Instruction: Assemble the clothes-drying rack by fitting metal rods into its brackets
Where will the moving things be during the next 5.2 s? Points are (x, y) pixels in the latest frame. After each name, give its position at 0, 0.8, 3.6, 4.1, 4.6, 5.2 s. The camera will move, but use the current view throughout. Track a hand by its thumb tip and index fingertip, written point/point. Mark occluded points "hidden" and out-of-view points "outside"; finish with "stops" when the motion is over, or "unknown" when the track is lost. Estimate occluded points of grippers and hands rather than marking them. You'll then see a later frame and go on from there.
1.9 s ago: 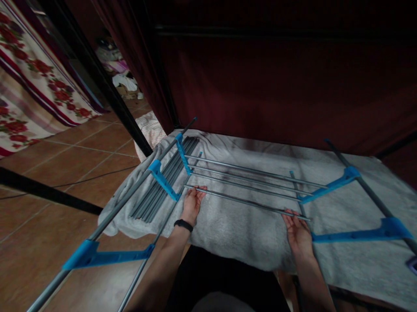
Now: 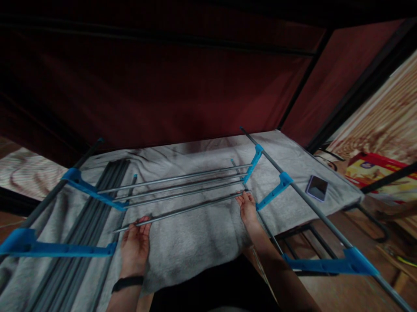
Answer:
left hand: (136, 224)/(137, 224) (136, 223)/(138, 223) (134, 219)/(134, 222) (158, 212)/(157, 214) (160, 215)/(160, 217) (159, 215)/(157, 220)

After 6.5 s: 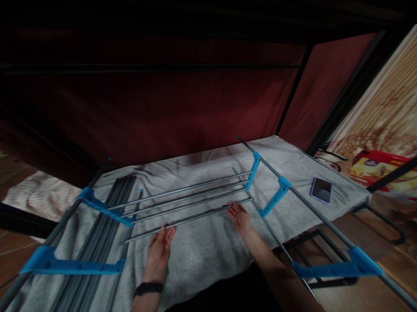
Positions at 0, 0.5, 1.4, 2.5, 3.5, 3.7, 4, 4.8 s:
left hand: (164, 230)/(162, 232) (165, 231)/(163, 233) (165, 231)/(164, 231) (166, 230)/(163, 233) (163, 231)/(163, 232) (163, 231)/(162, 232) (165, 228)/(163, 235) (151, 230)/(147, 239)
right hand: (233, 203)/(235, 206) (232, 203)/(235, 206) (233, 205)/(234, 206) (233, 207)/(235, 207) (235, 208)/(236, 208) (235, 207)/(236, 207) (239, 207)/(239, 206) (242, 205)/(241, 203)

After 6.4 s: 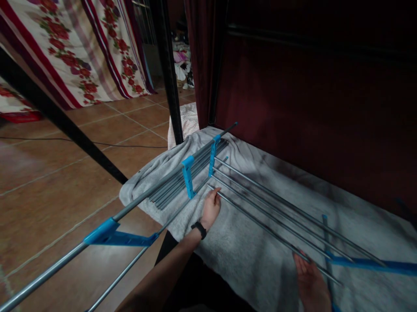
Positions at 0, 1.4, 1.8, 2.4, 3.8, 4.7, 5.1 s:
grey metal rod: (263, 225) (262, 223) (263, 224) (259, 222) (256, 219) (253, 217) (252, 216)

